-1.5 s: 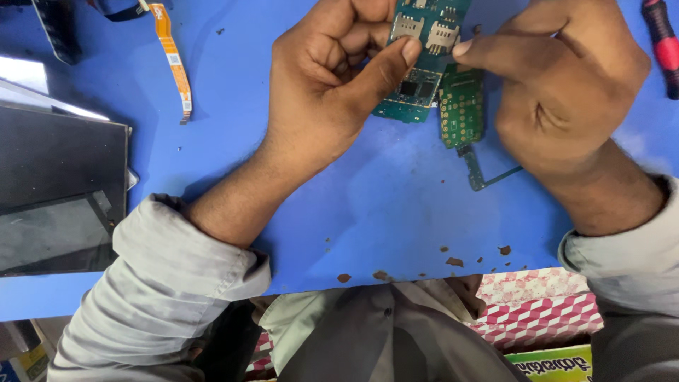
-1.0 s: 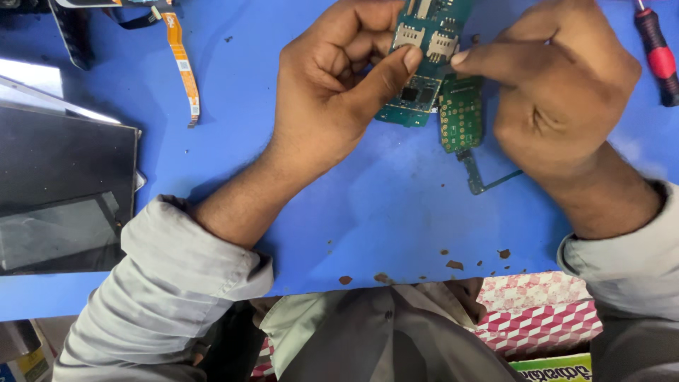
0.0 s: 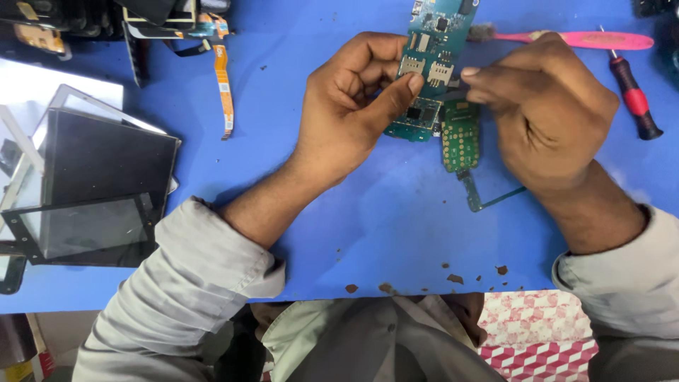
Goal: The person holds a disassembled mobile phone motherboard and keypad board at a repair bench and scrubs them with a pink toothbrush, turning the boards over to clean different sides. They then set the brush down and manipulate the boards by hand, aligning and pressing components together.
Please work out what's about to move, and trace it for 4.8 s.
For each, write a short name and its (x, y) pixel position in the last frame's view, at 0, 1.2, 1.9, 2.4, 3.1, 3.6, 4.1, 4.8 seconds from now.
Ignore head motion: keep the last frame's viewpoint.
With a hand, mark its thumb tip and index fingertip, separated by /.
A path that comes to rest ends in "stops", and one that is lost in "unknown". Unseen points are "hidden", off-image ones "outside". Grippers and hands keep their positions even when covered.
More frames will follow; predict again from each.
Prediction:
teal phone motherboard: (430, 66) (428, 69) (431, 70) (429, 71) (429, 72) (428, 71) (428, 66) (407, 68)
small metal blade: hidden (445, 99) (442, 102) (442, 102) (446, 99) (437, 110) (455, 95) (454, 93)
left hand: (415, 83)/(415, 55) (412, 85)/(416, 54) (413, 89)/(416, 63) (413, 88)/(417, 60) (411, 88)/(417, 58) (411, 87)/(414, 58) (411, 84)/(410, 60) (363, 51)/(435, 67)
right hand: (484, 83)/(476, 77) (448, 103)/(456, 103) (453, 101)/(463, 91) (455, 100)/(463, 94) (454, 95)/(467, 88) (453, 94)/(462, 92) (467, 87)/(483, 84) (461, 100)/(482, 84)

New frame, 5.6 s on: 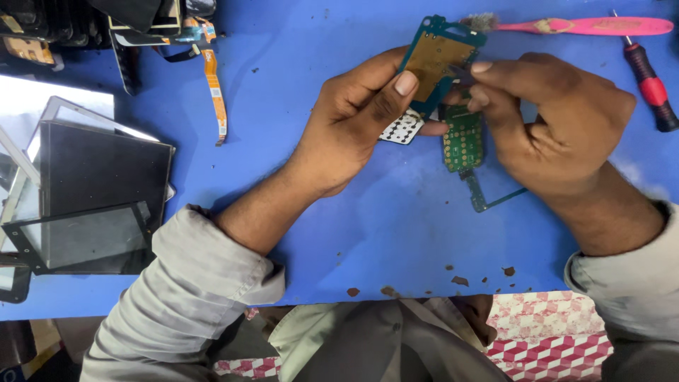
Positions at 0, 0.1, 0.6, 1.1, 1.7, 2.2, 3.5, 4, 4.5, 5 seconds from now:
teal phone motherboard: (428, 81) (428, 77) (422, 67) (419, 61) (426, 56) (413, 54) hidden hidden (451, 60) (413, 59)
small metal blade: (463, 75) (447, 87) (435, 109) (439, 112) (442, 111) (440, 107) hidden hidden hidden (424, 122)
left hand: (405, 79)/(437, 58) (405, 77)/(437, 60) (397, 63)/(438, 49) (396, 54)/(434, 37) (406, 51)/(443, 27) (390, 43)/(426, 29) (403, 71)/(415, 54) (405, 73)/(417, 54) (434, 50)/(449, 16) (392, 44)/(427, 27)
right hand: (475, 86)/(484, 70) (463, 88)/(471, 79) (455, 102)/(455, 98) (451, 113)/(460, 95) stops

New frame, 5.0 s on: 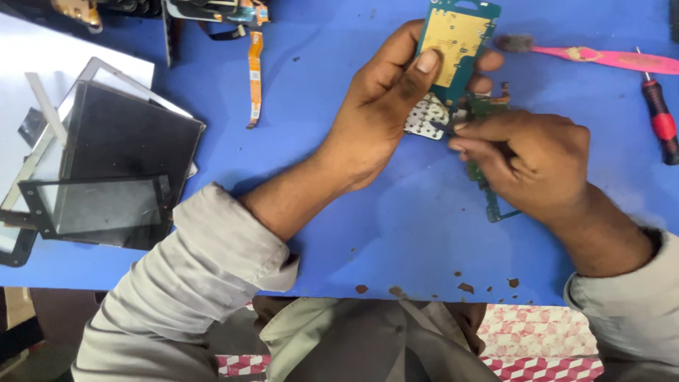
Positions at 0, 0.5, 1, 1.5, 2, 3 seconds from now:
teal phone motherboard: (448, 68) (456, 76) (464, 82) (462, 81) (459, 80) (456, 74)
small metal blade: (446, 131) (462, 115) (450, 121) (441, 121) (439, 124) (450, 127)
left hand: (432, 51)/(465, 40) (441, 70)/(469, 55) (447, 80)/(479, 53) (442, 80)/(477, 52) (439, 72)/(477, 54) (433, 64)/(468, 43)
right hand: (454, 137)/(470, 126) (473, 117)/(486, 106) (462, 129)/(469, 117) (432, 158)/(444, 134) (430, 159)/(442, 138) (453, 144)/(467, 136)

